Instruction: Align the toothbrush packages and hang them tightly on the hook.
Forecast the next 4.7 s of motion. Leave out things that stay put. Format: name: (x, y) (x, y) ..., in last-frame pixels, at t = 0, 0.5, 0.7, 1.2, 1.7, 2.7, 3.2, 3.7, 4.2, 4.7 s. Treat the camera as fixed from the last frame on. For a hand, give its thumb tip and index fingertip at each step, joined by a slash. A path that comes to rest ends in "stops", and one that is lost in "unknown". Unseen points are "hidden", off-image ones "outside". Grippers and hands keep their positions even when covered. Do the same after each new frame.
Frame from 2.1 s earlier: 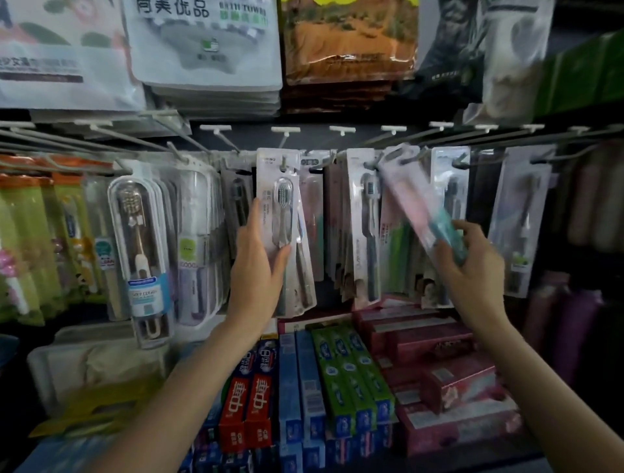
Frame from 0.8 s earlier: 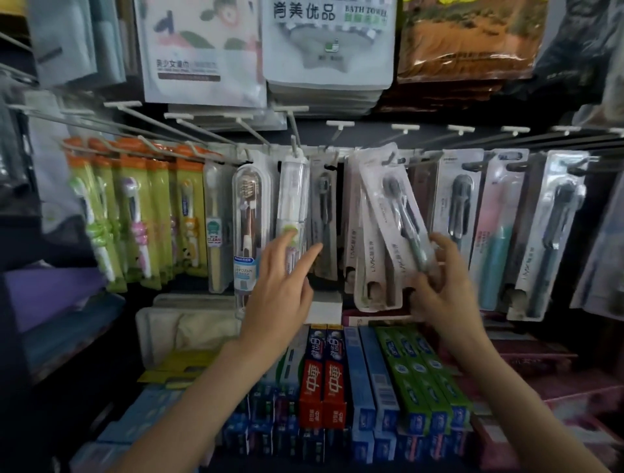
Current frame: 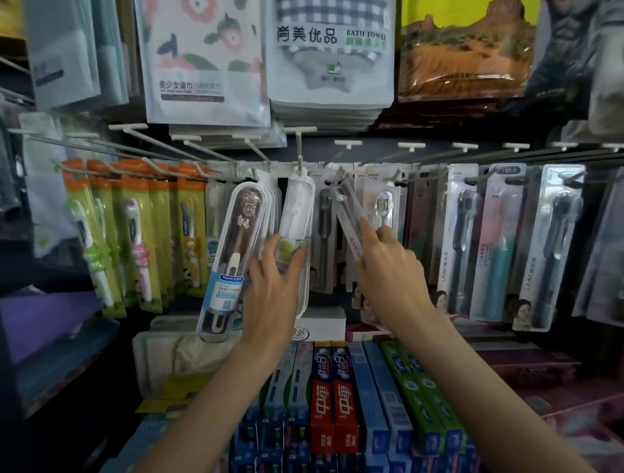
white pack with grey toothbrush: (351, 222) (335, 230) (328, 226) (328, 228) (329, 229) (341, 218) stops
white pack with brown toothbrush: (382, 219) (382, 219) (382, 219) (382, 219) (382, 219) (407, 251) (365, 241) (374, 251) (383, 253) (384, 253)
clear toothbrush case with green label: hidden hidden hidden hidden hidden (377, 257) (377, 257) (393, 252) (401, 253) (432, 238)
clear toothbrush case with blue label: (232, 258) (234, 262) (232, 262) (235, 261) (236, 262) (287, 254) stops
clear toothbrush case with green label: (293, 239) (295, 240) (292, 240) (296, 237) (296, 241) (311, 244) stops
left hand: (287, 308)/(296, 255) (297, 304)/(300, 258) (283, 316)/(295, 265) (282, 322)/(297, 271) (279, 319)/(295, 275) (344, 287)/(337, 256) (358, 262)/(357, 248) (376, 270)/(372, 257) (387, 271)/(384, 264) (409, 267)/(372, 240)
right hand: (367, 252)/(363, 212) (348, 257)/(347, 214) (330, 266)/(337, 228) (327, 276)/(337, 240) (321, 297)/(329, 259) (422, 277)/(422, 265) (361, 284)/(385, 259) (377, 286)/(377, 268) (386, 283)/(386, 266) (408, 270)/(410, 254)

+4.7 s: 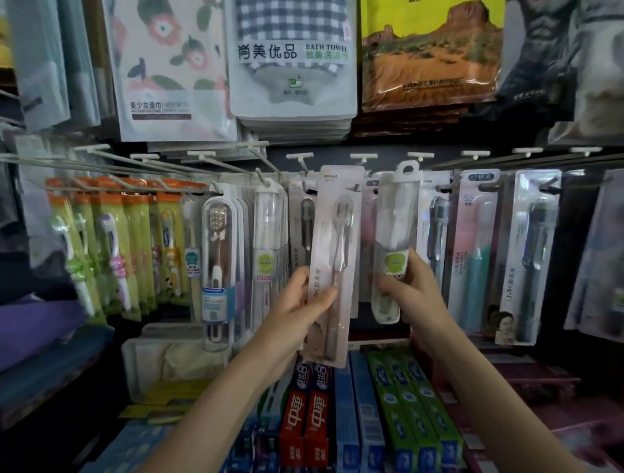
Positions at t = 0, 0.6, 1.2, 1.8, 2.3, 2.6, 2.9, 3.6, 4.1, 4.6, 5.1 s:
white pack with brown toothbrush: (334, 265) (352, 267) (342, 250) (342, 250) (342, 250) (342, 250) (342, 250) (341, 245) (331, 235) (329, 239) (327, 232)
clear toothbrush case with green label: (395, 249) (412, 262) (358, 268) (282, 266) (280, 269) (275, 265) (266, 262) stops
clear toothbrush case with blue label: (218, 271) (218, 271) (218, 271) (213, 259) (217, 261) (218, 261) (220, 264) (223, 269) stops
left hand: (353, 280)/(334, 251) (364, 282)/(362, 257) (302, 284)/(302, 260) (239, 278)/(212, 227) (237, 282)/(218, 237) (238, 282)/(225, 239) (235, 284)/(223, 237) (349, 269)/(325, 229) (325, 264)/(308, 224) (331, 263)/(322, 240) (326, 262)/(315, 236)
right hand: (373, 281)/(373, 264) (398, 306)/(386, 285) (355, 312)/(347, 279) (276, 293)/(274, 252) (269, 292)/(291, 237) (269, 304)/(282, 281) (368, 269)/(385, 246) (345, 319)/(345, 290) (325, 299)/(335, 281) (329, 310)/(325, 296) (345, 288)/(358, 265)

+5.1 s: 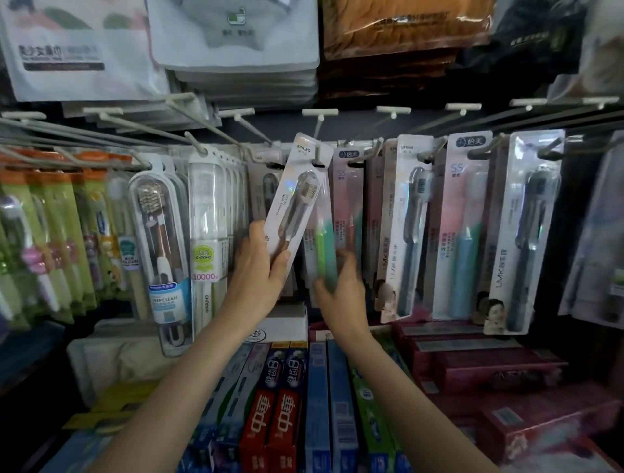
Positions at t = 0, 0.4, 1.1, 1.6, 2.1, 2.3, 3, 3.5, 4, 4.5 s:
white pack with brown toothbrush: (292, 213) (294, 228) (320, 218) (317, 233) stops
pink pack with green toothbrush: (323, 234) (347, 229) (448, 323) outside outside (596, 268) (563, 237) (549, 229) (549, 233) (561, 229)
white pack with blue toothbrush: (527, 232) (527, 232) (527, 232) (527, 232) (489, 208) (480, 201) (525, 214) (508, 213) (496, 210) (495, 226)
left hand: (290, 247)/(278, 217) (298, 255)/(274, 205) (333, 272)/(333, 224) (561, 261)/(574, 228) (508, 277)/(497, 263) (484, 276)/(489, 261) (531, 292)/(544, 260) (540, 285)/(533, 256) (538, 287)/(495, 280) (501, 269)/(465, 255)
right hand: (316, 276)/(331, 250) (364, 265)/(362, 204) (482, 337)/(461, 303) outside outside (620, 326)/outside (553, 309)/(568, 278) (501, 320)/(518, 294) (503, 321)/(502, 299) (563, 326)/(576, 307)

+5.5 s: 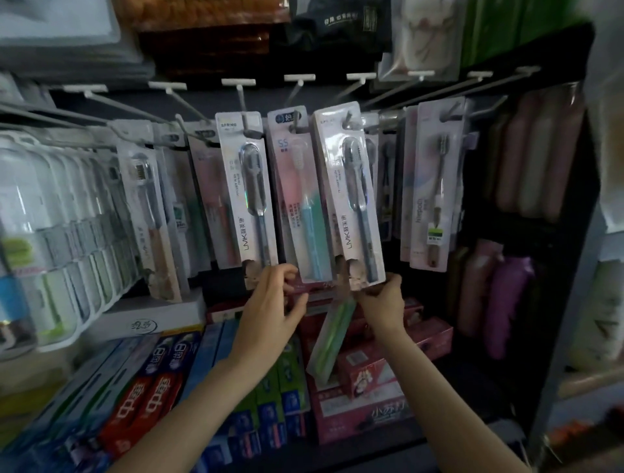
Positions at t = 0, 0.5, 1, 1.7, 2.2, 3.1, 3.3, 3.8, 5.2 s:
pink pack with green toothbrush: (336, 327) (415, 248) (402, 200) (361, 191) stops
white pack with blue toothbrush: (249, 200) (249, 200) (249, 200) (241, 200) (212, 198) (221, 190) (227, 203) (241, 202) (219, 320)
white pack with blue toothbrush: (351, 197) (340, 187) (338, 191) (330, 195) stops
left hand: (307, 292)/(298, 269) (351, 261)/(366, 235) (343, 236)/(353, 217) (242, 230)/(231, 218) (197, 219)/(190, 196) (201, 220)/(194, 198) (218, 232)/(212, 209) (168, 264)/(168, 234) (145, 266)/(112, 235)
right hand: (356, 289)/(374, 278) (423, 242)/(413, 242) (406, 163)/(398, 159) (286, 247)/(283, 227) (248, 253)/(273, 227) (233, 246)/(239, 224) (256, 247)/(256, 230) (252, 270)/(271, 243) (228, 327)/(225, 289)

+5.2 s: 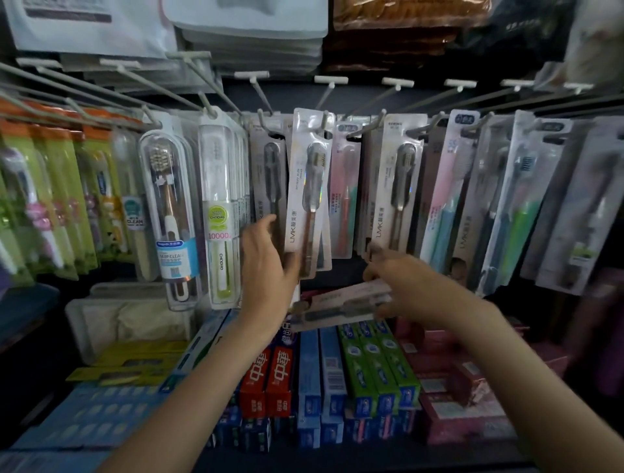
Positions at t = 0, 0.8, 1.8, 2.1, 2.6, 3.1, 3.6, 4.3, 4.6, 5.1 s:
white pack with blue toothbrush: (343, 306) (307, 221) (305, 196) (305, 196) (313, 200) (315, 200) (329, 192) stops
pink pack with pink toothbrush: (344, 190) (344, 190) (343, 194) (376, 218) (431, 249) (483, 218) (558, 230) (569, 210) (544, 214) (539, 203)
white pack with blue toothbrush: (505, 205) (505, 205) (505, 205) (505, 205) (505, 205) (505, 205) (505, 205) (539, 208) (524, 201) (571, 206)
left hand: (294, 246)/(272, 214) (296, 202)/(299, 202) (293, 188)/(294, 182) (297, 189)/(298, 187) (306, 193)/(303, 195) (306, 194)/(299, 191) (310, 215)/(284, 184) (516, 182)/(512, 183) (500, 174)/(500, 177) (519, 191)/(518, 198)
right hand: (366, 315)/(358, 278) (360, 211)/(363, 175) (341, 248)/(355, 199) (397, 264)/(403, 229) (436, 268)/(441, 268) (499, 241)/(504, 232) (568, 228)/(548, 248) (584, 210)/(574, 218) (547, 219)/(540, 245) (535, 210)/(541, 173)

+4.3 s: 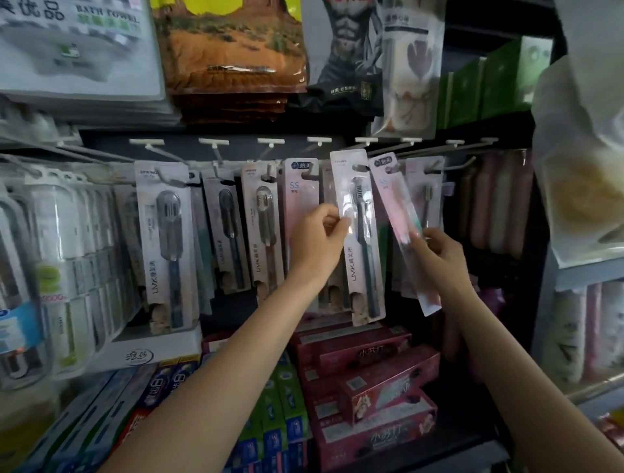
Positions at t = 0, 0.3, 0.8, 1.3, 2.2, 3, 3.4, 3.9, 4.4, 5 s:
white pack with blue toothbrush: (168, 249) (168, 249) (168, 249) (168, 249) (172, 249) (179, 255) (208, 243) (183, 189) (283, 266) (297, 273)
pink pack with pink toothbrush: (405, 232) (391, 237) (381, 229) stops
white pack with blue toothbrush: (358, 237) (342, 233) (370, 234) (296, 267) (204, 245) (144, 236) (144, 236) (144, 236) (203, 219) (216, 215)
left hand: (347, 215)/(347, 216) (334, 209)/(334, 212) (353, 222)/(350, 228) (239, 236)/(241, 225) (167, 254)/(164, 252) (174, 256)/(173, 255) (160, 254)/(148, 241) (179, 245)/(179, 222) (234, 246)/(207, 232) (240, 247)/(217, 229)
right hand: (411, 232)/(408, 238) (389, 241)/(392, 263) (365, 237)/(366, 206) (306, 270)/(299, 233) (223, 241)/(240, 210) (207, 278)/(231, 249) (233, 264)/(224, 223) (229, 228)/(215, 182) (304, 290)/(287, 259) (312, 291)/(299, 264)

